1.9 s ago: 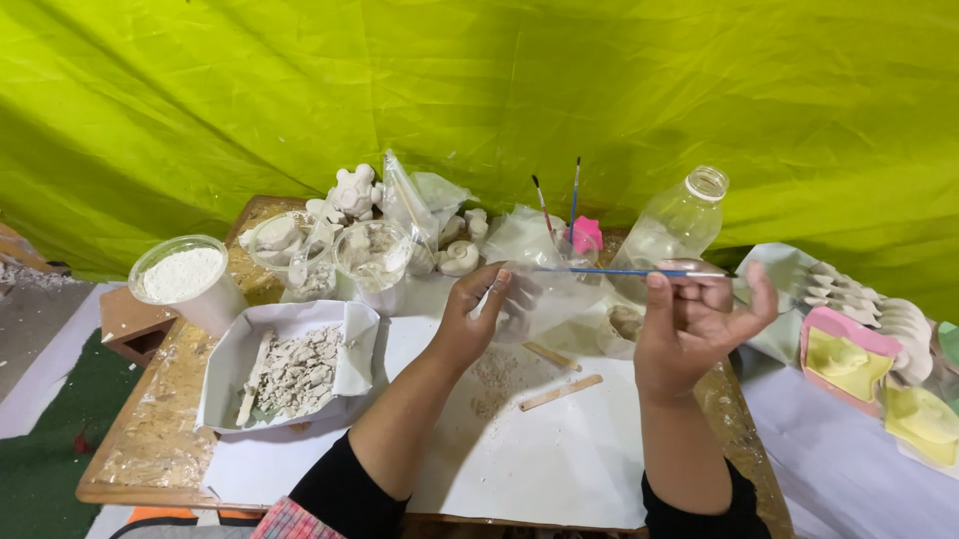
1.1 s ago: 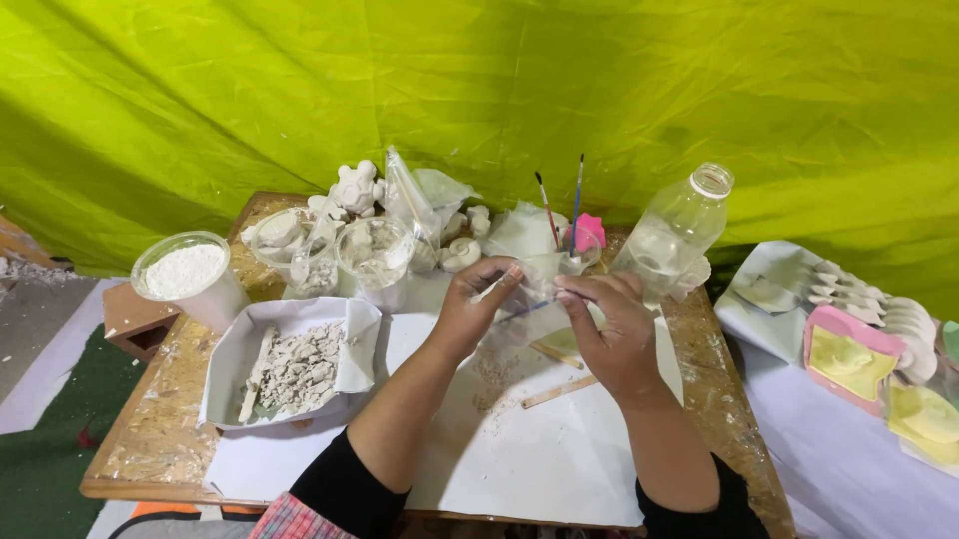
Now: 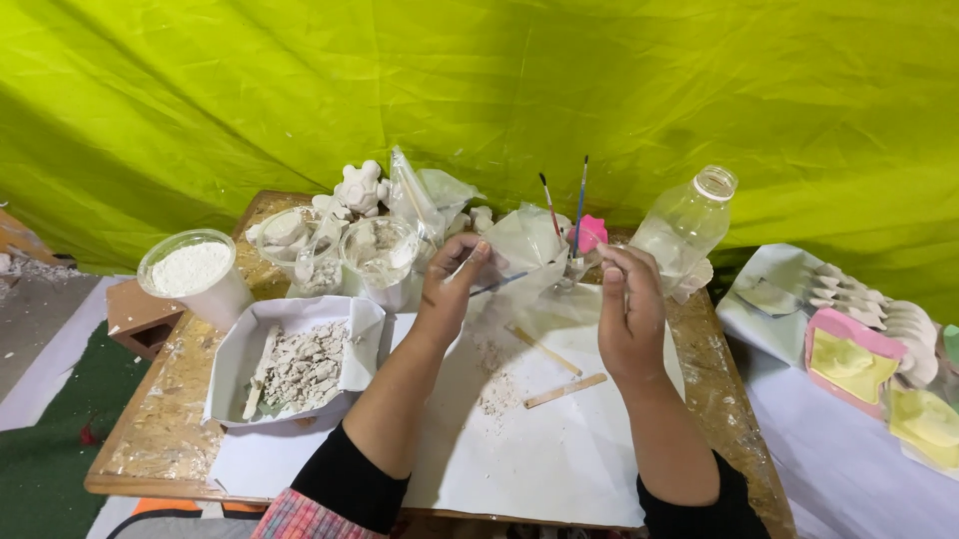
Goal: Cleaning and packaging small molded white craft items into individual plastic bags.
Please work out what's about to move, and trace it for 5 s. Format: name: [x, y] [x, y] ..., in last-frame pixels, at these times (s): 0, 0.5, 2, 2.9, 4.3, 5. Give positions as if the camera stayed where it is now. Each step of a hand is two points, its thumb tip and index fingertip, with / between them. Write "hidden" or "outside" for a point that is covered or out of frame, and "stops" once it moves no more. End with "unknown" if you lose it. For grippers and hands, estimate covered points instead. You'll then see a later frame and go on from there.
blue paintbrush: [502, 281] [500, 285] [504, 283] [518, 296] [506, 309] [492, 305]
clear plastic bag: [532, 296] [518, 295] [520, 291] [525, 298] [508, 313] [501, 312]
small yellow-tipped craft piece: hidden hidden hidden [587, 207] [512, 264] hidden
right hand: [615, 270]/[597, 248] [566, 260]/[574, 273] [573, 244]/[586, 272] [599, 211]/[608, 207] [518, 256]/[516, 258] [512, 269]/[505, 267]

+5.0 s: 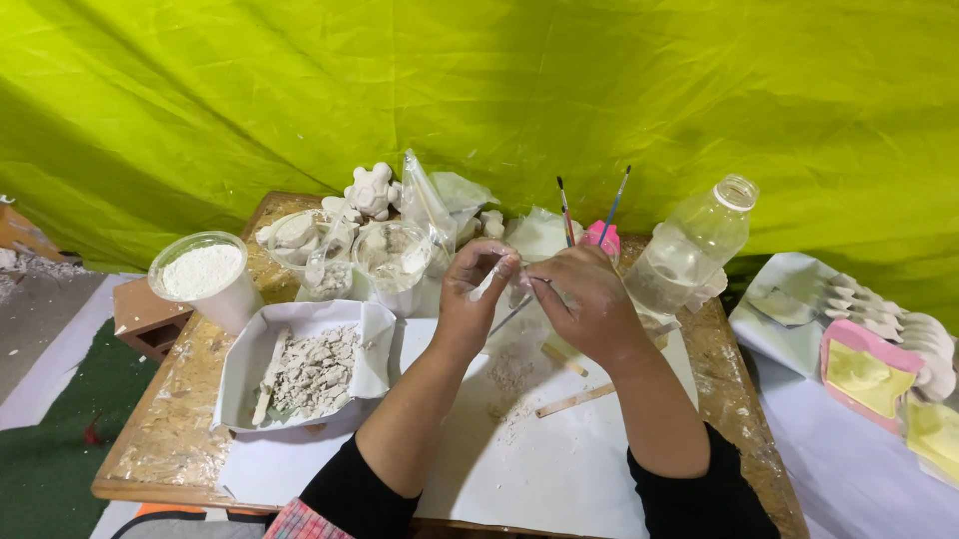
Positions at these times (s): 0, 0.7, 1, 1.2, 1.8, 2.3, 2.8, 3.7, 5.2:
blue paintbrush: [511, 314] [517, 318] [524, 316] [527, 315] [541, 316] [544, 312] [547, 303] stops
clear plastic bag: [520, 322] [523, 315] [531, 301] [534, 297] [543, 291] [548, 289] [550, 285] [545, 295] [542, 301]
left hand: [516, 257]/[512, 254] [510, 254]/[506, 251] [498, 249]/[494, 247] [496, 249]/[494, 247] [524, 268]/[502, 241] [523, 264]/[515, 234] [517, 270]/[533, 243] [514, 252]/[522, 255] [531, 268]/[538, 261]
right hand: [533, 279]/[525, 276] [543, 280]/[543, 271] [566, 270]/[589, 242] [573, 272]/[605, 228] [580, 277]/[597, 245] [586, 270]/[584, 261] [585, 271]/[583, 260] [581, 274]/[573, 270] [566, 285]/[565, 283]

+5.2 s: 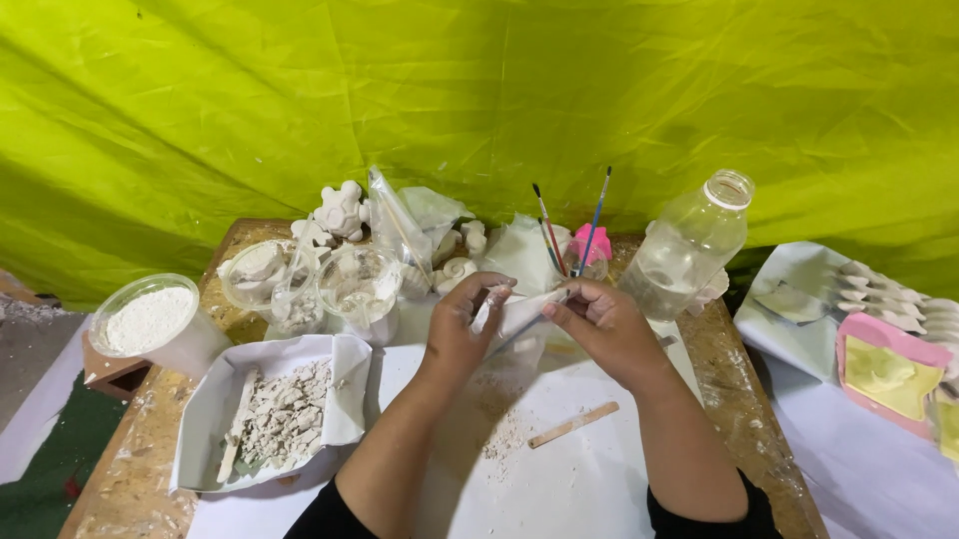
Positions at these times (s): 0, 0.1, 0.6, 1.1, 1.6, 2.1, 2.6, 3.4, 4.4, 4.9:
blue paintbrush: [520, 328] [518, 332] [535, 309] [529, 298] [515, 275] [514, 287] [430, 252] stops
clear plastic bag: [520, 325] [518, 325] [535, 310] [534, 307] [511, 284] [512, 282] [429, 250] stops
wooden popsicle stick: [559, 349] [559, 349] hidden hidden hidden hidden hidden hidden [518, 359] [515, 354]
left hand: [505, 288]/[513, 279] [498, 283]/[508, 281] [520, 304]/[516, 291] [536, 324]/[534, 316] [511, 304]/[511, 299] [502, 309]/[482, 275] [539, 360]/[542, 344] [521, 323]/[521, 309] [480, 315]/[479, 277] [482, 299]/[459, 256]
right hand: [544, 307]/[543, 303] [542, 321]/[542, 315] [553, 297]/[560, 296] [534, 319]/[546, 274] [500, 330]/[504, 311] [505, 333]/[507, 321] [428, 283]/[436, 275] [466, 288]/[472, 260] [527, 347]/[518, 338] [530, 363]/[519, 357]

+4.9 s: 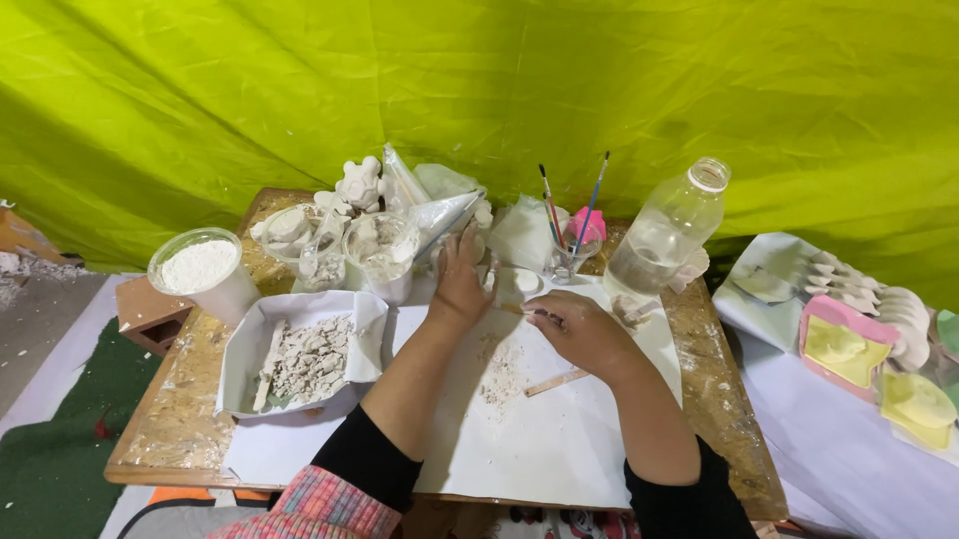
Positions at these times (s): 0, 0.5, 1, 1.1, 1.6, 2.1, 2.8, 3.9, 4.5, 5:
clear plastic bag: [520, 234] [520, 234] [520, 234] [526, 232] [525, 215] [528, 228] [530, 235] [524, 231] [529, 217] [498, 211]
white molded seashell: [692, 262] [692, 262] [692, 262] [692, 262] [692, 262] [692, 262] [692, 262] [755, 244] [584, 278] [579, 263]
wooden popsicle stick: [521, 310] [541, 310] stops
left hand: [494, 263]/[475, 225] [497, 274]/[499, 245] [496, 259]/[500, 235] [489, 256]/[496, 242] [502, 233]/[497, 229] [508, 241]/[506, 237] [507, 263]/[505, 256] [499, 266]/[509, 252] [506, 237]/[508, 228] [463, 216]/[463, 209]
right hand: [535, 316]/[525, 312] [600, 278]/[588, 270] [626, 270]/[608, 266] [623, 271]/[604, 269] [616, 271]/[597, 267] [585, 278]/[572, 281] [718, 256]/[730, 264] [777, 248]/[781, 262] [602, 273]/[610, 255] [609, 257]/[598, 249]

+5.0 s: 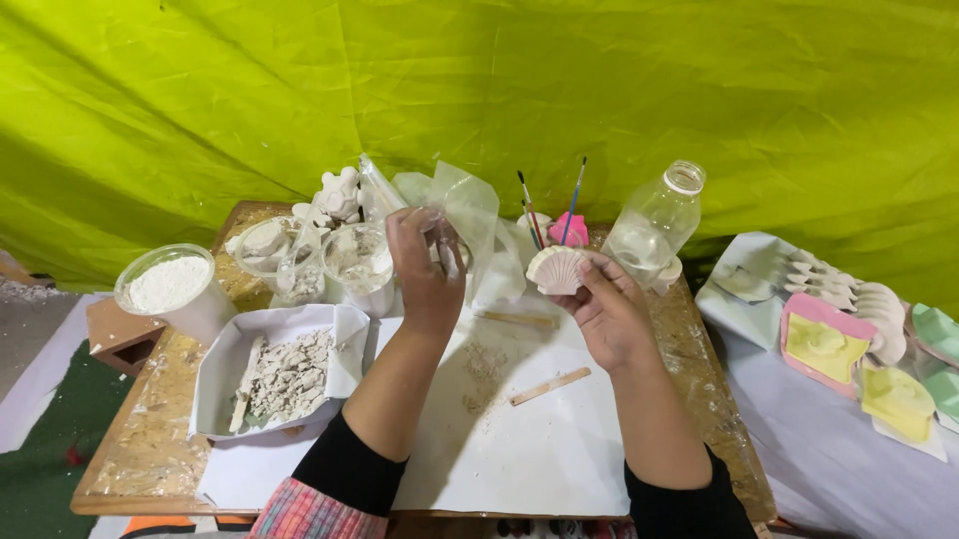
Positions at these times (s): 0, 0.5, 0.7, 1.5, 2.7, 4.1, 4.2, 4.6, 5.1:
clear plastic bag: [468, 222] [497, 250] [508, 264] [523, 282] [537, 310] [522, 332] [539, 347] [533, 358] [533, 355]
white molded seashell: [557, 271] [570, 276] [571, 276] [576, 283] [593, 276] [566, 283] [562, 286] stops
left hand: [437, 227]/[436, 219] [461, 242]/[469, 244] [437, 238]/[464, 252] [487, 235]/[492, 209] [534, 280]/[519, 266] [526, 265]/[549, 254] [527, 262]/[546, 251] [537, 279]/[538, 270] [523, 264]/[521, 270]
right hand: [587, 264]/[576, 256] [588, 262]/[577, 257] [576, 272]/[573, 251] [575, 279]/[583, 262] [584, 279]/[599, 254] [568, 284]/[584, 261] [567, 284]/[580, 262] [568, 278]/[583, 260] [557, 280]/[572, 264]

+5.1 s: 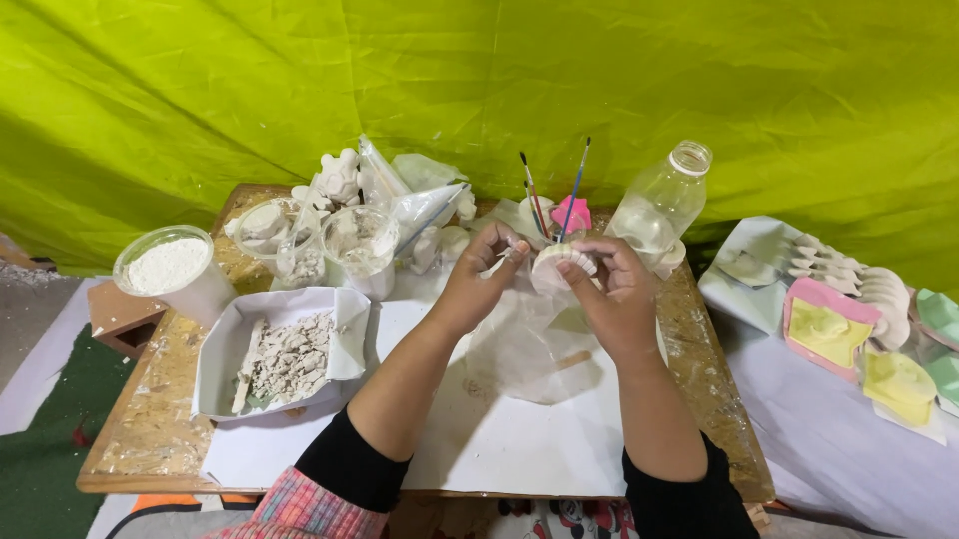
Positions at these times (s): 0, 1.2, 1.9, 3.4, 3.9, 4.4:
clear plastic bag: [535, 338] [537, 346] [553, 341] [535, 309] [528, 306] [529, 288]
white molded seashell: [562, 269] [537, 263] [542, 265] [543, 270] [541, 282] [532, 274]
left hand: [526, 246]/[523, 253] [539, 258]/[532, 233] [543, 249]/[547, 234] [529, 247]/[503, 222] [522, 239]/[527, 239] [522, 233]/[528, 236]
right hand: [560, 263]/[576, 247] [545, 275]/[555, 239] [579, 260]/[594, 234] [565, 258]/[572, 234] [568, 257]/[567, 252] [561, 263]/[559, 260]

